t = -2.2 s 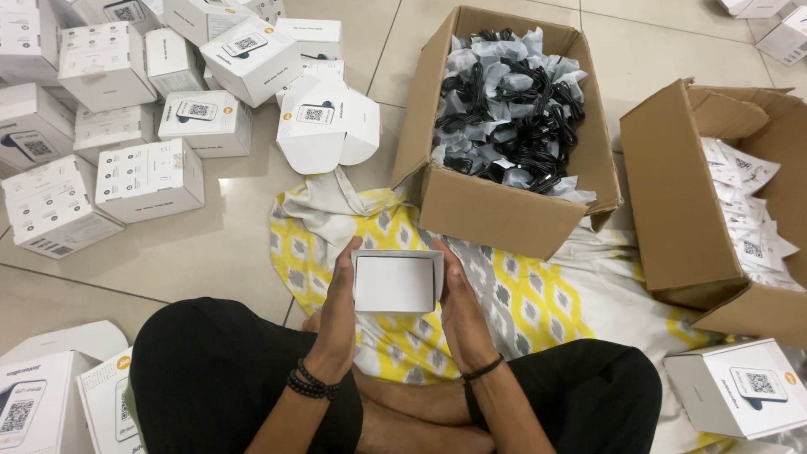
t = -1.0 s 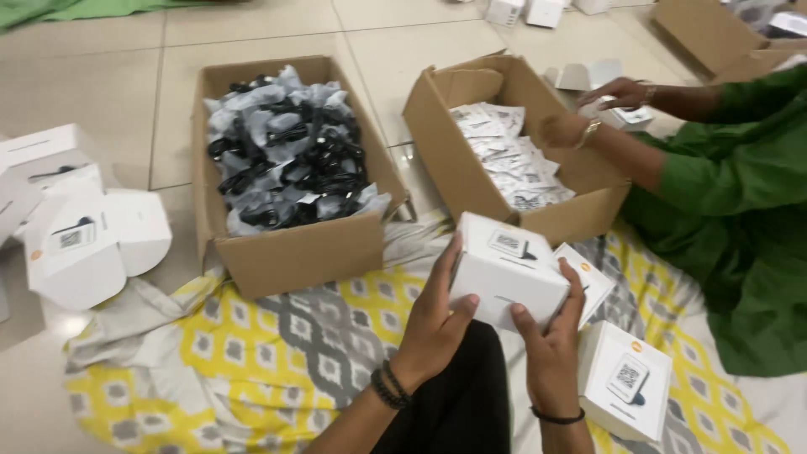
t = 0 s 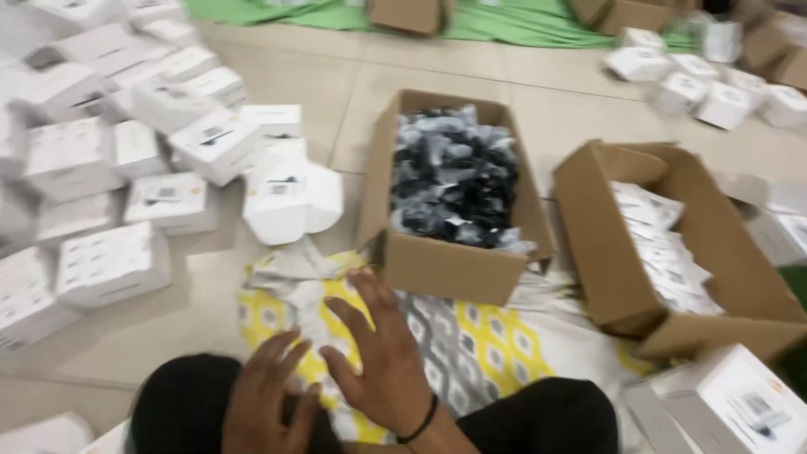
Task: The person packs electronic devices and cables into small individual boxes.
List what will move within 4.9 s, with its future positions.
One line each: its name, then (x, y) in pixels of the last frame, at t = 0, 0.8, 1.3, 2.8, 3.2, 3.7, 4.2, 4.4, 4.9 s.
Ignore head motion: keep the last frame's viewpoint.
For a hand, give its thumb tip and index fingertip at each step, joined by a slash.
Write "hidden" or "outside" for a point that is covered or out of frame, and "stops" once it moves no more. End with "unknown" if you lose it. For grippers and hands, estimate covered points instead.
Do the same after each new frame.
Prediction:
white product box with QR picture: (111, 441) outside (6, 427) (378, 327) (371, 315) (362, 326) (359, 332) (362, 345) (360, 328)
white cardboard insert: hidden hidden hidden hidden (366, 323) (366, 323) (362, 330) (368, 293) (280, 308)
left hand: (316, 385)/(304, 343) outside outside (372, 385)/(375, 371) (347, 231)/(360, 204) (340, 291)/(346, 272) (356, 336)/(352, 317) (353, 319)/(342, 274) (273, 319)/(250, 299)
right hand: (333, 345)/(340, 294) outside (78, 450)/(117, 332) (381, 382)/(381, 361) (380, 373)/(371, 350) (378, 390)/(370, 381) (377, 387)/(369, 379) (375, 387)/(372, 379) (366, 383)/(372, 362)

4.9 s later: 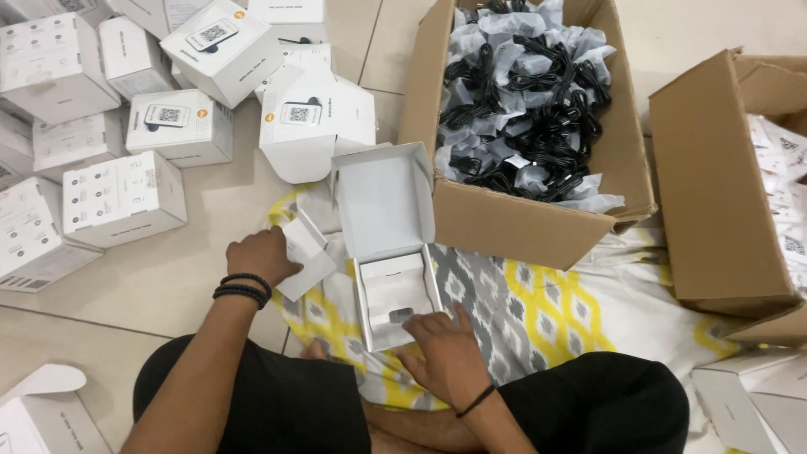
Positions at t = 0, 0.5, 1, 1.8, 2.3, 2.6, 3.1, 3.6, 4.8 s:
white product box with QR picture: (395, 288) (396, 274) (396, 274) (396, 274) (396, 274) (396, 274) (391, 271) (394, 270) (400, 279)
white cardboard insert: (304, 256) (262, 271) (262, 271) (262, 271) (262, 271) (262, 271) (262, 271) (262, 271) (403, 283)
coiled black cable: hidden (557, 184) (612, 171) (407, 290) (400, 285) (396, 281) hidden hidden hidden
adapter in translucent bag: hidden hidden hidden (387, 198) (400, 291) (409, 317) (392, 287) (390, 281) hidden
left hand: (297, 267)/(271, 243) (363, 230)/(357, 228) (539, 174)/(544, 166) (403, 226)/(406, 214) (393, 279)/(387, 291) (402, 302)/(399, 316) (372, 310)/(366, 268) (368, 314)/(363, 266) (367, 329)/(363, 298)
right hand: (400, 353)/(408, 329) (555, 186)/(548, 174) (611, 179)/(614, 166) (432, 295)/(424, 279) (399, 324)/(405, 289) (407, 338)/(428, 283) (390, 285)/(391, 281) (398, 271)/(405, 267) (445, 305)/(452, 279)

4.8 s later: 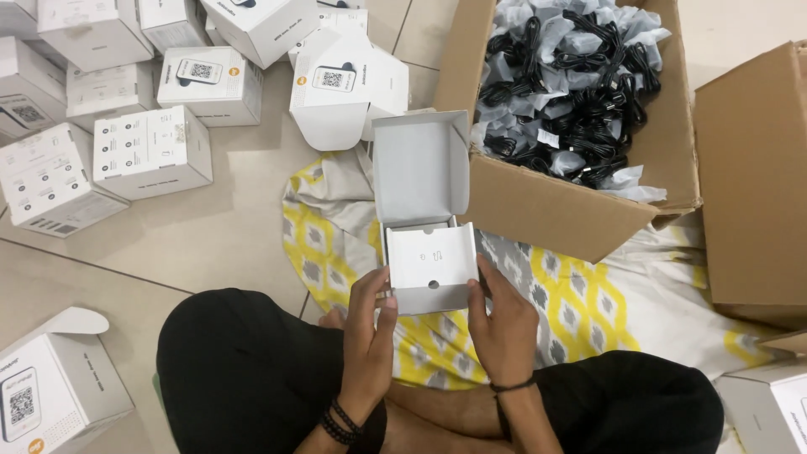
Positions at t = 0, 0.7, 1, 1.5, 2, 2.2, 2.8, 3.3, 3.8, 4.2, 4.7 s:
white product box with QR picture: (429, 252) (425, 254) (422, 250) (430, 250) (436, 269) (428, 289) (453, 293) (443, 276) outside outside outside
left hand: (392, 300)/(388, 270) (403, 295)/(387, 266) (418, 276)/(427, 255) (381, 209)/(366, 181) (363, 231)/(387, 231) (398, 274)/(368, 243) (378, 295)/(389, 270) (403, 296)/(389, 265) (708, 398)/(738, 325) (782, 426)/outside (539, 382)/(544, 317)
right hand: (472, 283)/(482, 257) (454, 281)/(462, 261) (457, 292)/(465, 254) (493, 192)/(471, 180) (522, 228)/(463, 228) (458, 270)/(461, 251) (530, 298)/(487, 264) (480, 290)/(478, 268) (760, 430)/outside outside (540, 340)/(579, 291)

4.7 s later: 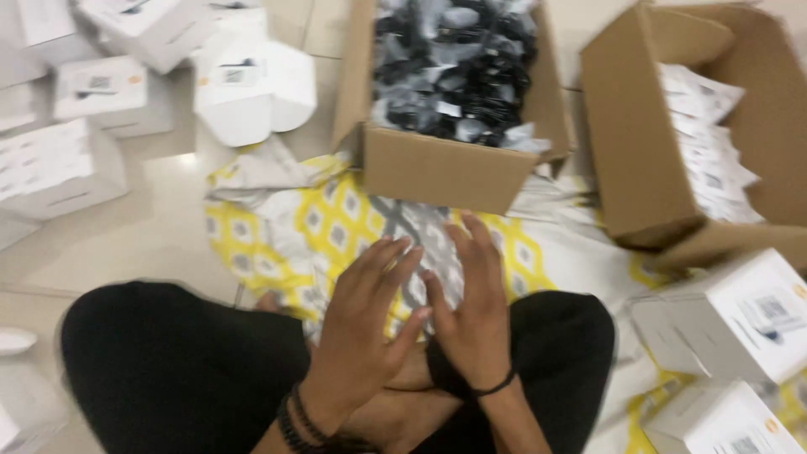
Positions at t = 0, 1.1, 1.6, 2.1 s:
left hand: (424, 311)/(417, 251) outside outside outside
right hand: (428, 278)/(451, 227) outside outside outside

